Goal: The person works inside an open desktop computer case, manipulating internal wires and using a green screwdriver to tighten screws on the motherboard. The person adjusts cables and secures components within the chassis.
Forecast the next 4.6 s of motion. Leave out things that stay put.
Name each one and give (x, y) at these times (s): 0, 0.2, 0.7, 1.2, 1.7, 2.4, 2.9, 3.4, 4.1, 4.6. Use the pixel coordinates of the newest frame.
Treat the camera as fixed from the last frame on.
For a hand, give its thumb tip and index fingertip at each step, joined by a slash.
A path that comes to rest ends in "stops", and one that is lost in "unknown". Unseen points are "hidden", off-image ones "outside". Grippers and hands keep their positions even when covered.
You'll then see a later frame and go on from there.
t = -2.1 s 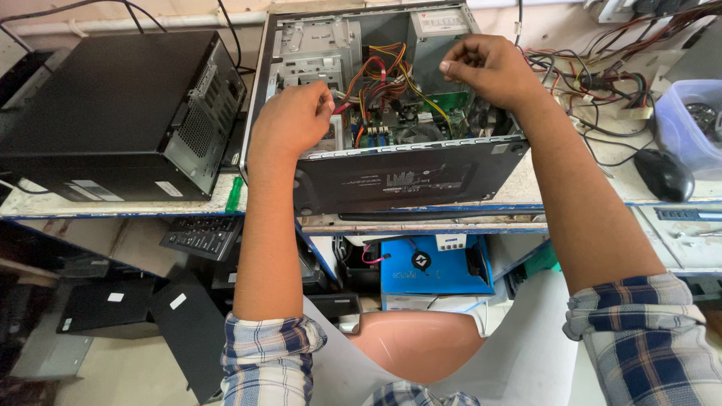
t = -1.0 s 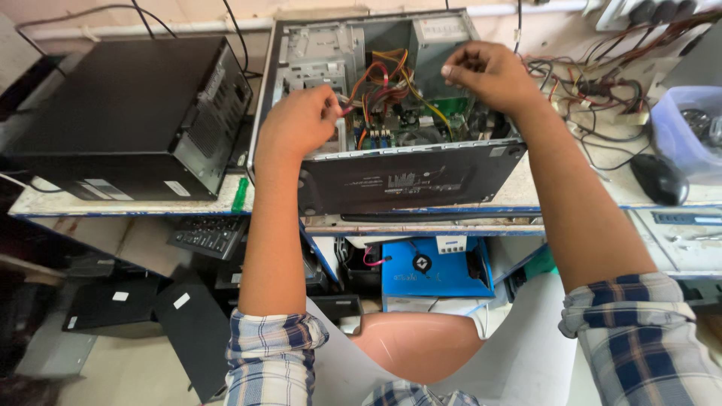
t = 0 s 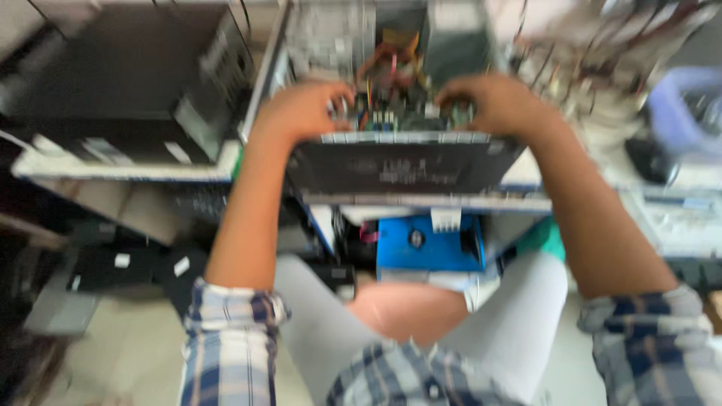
multicolored power cable bundle: (389, 65) (389, 65) (389, 65) (389, 65) (389, 65) (390, 97) (386, 99) (384, 105) (386, 89) (374, 86)
left hand: (348, 131)/(346, 99) (349, 105)/(347, 78) (365, 125)/(380, 114) (368, 139)/(364, 129) (419, 141)/(417, 140) (456, 162)/(448, 163) (459, 167)/(450, 166) (453, 164)/(444, 161) (350, 72)/(347, 57) (330, 80)/(325, 85)
right hand: (455, 132)/(438, 101) (456, 111)/(449, 75) (445, 113)/(440, 100) (451, 135)/(441, 127) (452, 113)/(449, 104) (447, 95)/(450, 83) (444, 96)/(449, 82) (444, 97)/(445, 84) (445, 102)/(445, 93) (373, 148)/(360, 140)

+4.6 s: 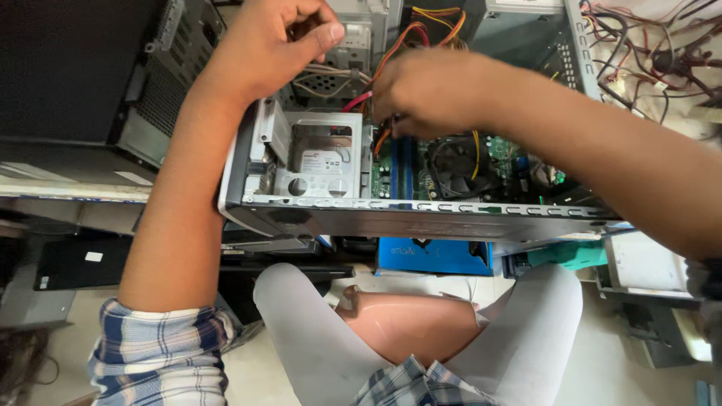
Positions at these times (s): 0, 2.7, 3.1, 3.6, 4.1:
multicolored power cable bundle: (406, 45) (427, 65) (453, 62) (446, 36) (426, 58)
left hand: (340, 38)/(332, 42) (339, 3)/(330, 1) (433, 81)/(444, 25) (475, 108)/(437, 99) (406, 51)/(412, 37)
right hand: (399, 140)/(380, 127) outside (641, 119)/(638, 128) (609, 147)/(601, 143) (598, 150)/(597, 143)

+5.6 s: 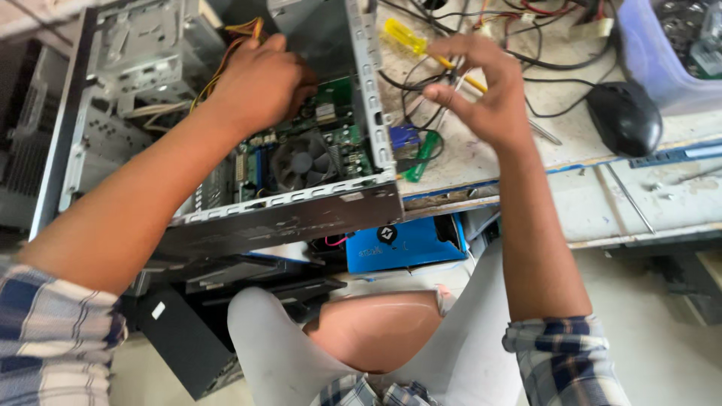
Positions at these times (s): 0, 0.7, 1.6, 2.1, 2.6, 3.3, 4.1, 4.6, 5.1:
multicolored power cable bundle: (231, 54) (244, 64) (229, 73) (239, 75) (237, 94) (262, 115) stops
small green expansion card: (332, 90) (332, 90) (332, 90) (332, 90) (336, 98) (305, 91) (286, 88) (302, 77) (306, 77)
small metal retaining bracket: hidden hidden (478, 33) (469, 103) hidden hidden hidden hidden hidden
left hand: (307, 92)/(308, 87) (317, 98)/(315, 92) (320, 105)/(315, 94) (326, 96)/(321, 95) (323, 84)/(327, 84) (318, 73)/(312, 61) (289, 95)/(289, 79) (311, 114)/(326, 56) (298, 123)/(301, 125)
right hand: (423, 97)/(436, 52) (392, 79)/(380, 30) (471, 65)/(493, 41) (456, 112)/(463, 86) (471, 39)/(463, 45) (339, 78)/(334, 57) (328, 70)/(316, 53) (334, 44)/(309, 35) (334, 38)/(333, 26)

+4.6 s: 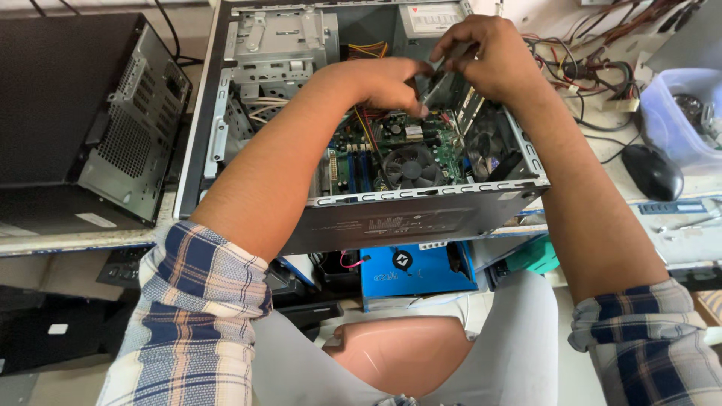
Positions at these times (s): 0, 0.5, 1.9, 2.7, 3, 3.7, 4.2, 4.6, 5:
multicolored power cable bundle: (367, 111) (367, 111) (353, 77) (366, 81) (357, 80) (354, 63) (356, 62) (361, 57) (359, 51)
small green expansion card: (440, 86) (437, 87) (546, 125) stops
left hand: (420, 119)/(431, 76) (411, 124)/(406, 127) (399, 110)/(404, 114) (343, 72)/(385, 67) (338, 76)/(376, 64) (374, 118)/(373, 117) (360, 104)/(353, 101) (361, 111)/(356, 101) (363, 104)/(353, 98)
right hand: (454, 68)/(439, 55) (452, 63)/(458, 54) (570, 135)/(575, 134) (569, 136)/(576, 135) (567, 138)/(573, 143) (573, 137)/(579, 145) stops

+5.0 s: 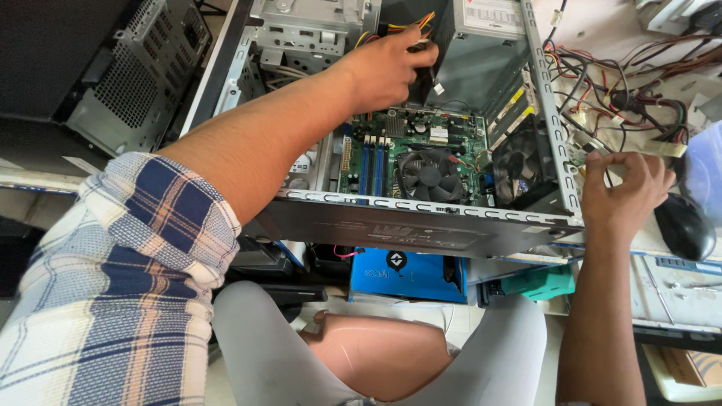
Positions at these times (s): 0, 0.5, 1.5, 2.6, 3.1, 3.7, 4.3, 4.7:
multicolored power cable bundle: (395, 36) (400, 37) (386, 33) (382, 27) (383, 39) (384, 31) (382, 57) (370, 65)
left hand: (387, 95)/(378, 86) (392, 90)/(379, 83) (366, 93)/(373, 76) (368, 90)/(374, 77) (370, 105)/(377, 92) (368, 93)/(375, 80) (381, 48)/(392, 34) (366, 45)/(376, 33)
right hand: (598, 172)/(606, 178) (475, 78)/(477, 67) (468, 87)/(467, 68) (461, 94)/(458, 75) (459, 95)/(458, 75) (462, 96)/(460, 74) (446, 109)/(436, 101) (401, 96)/(417, 94)

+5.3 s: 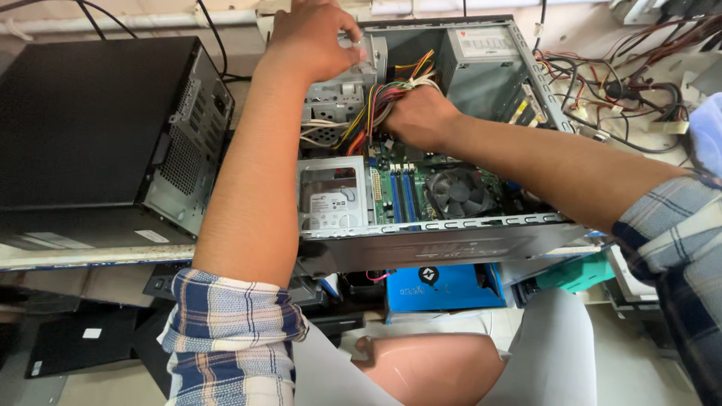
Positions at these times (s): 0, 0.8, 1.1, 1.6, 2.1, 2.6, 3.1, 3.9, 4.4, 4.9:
multicolored power cable bundle: (386, 96) (390, 90) (384, 84) (372, 88) (396, 105) stops
left hand: (362, 60)/(351, 45) (360, 72)/(344, 45) (359, 75)/(343, 46) (366, 67)/(343, 48) (367, 67)/(341, 51) (355, 66)/(340, 43) (358, 72)/(340, 45) (367, 69)/(341, 42) stops
right hand: (403, 127)/(406, 128) (399, 138)/(406, 136) (405, 132)/(414, 129) (400, 121)/(410, 115) (572, 92)/(609, 95) (630, 202)/(637, 198) (582, 226)/(578, 204) (571, 239)/(565, 233) outside unknown

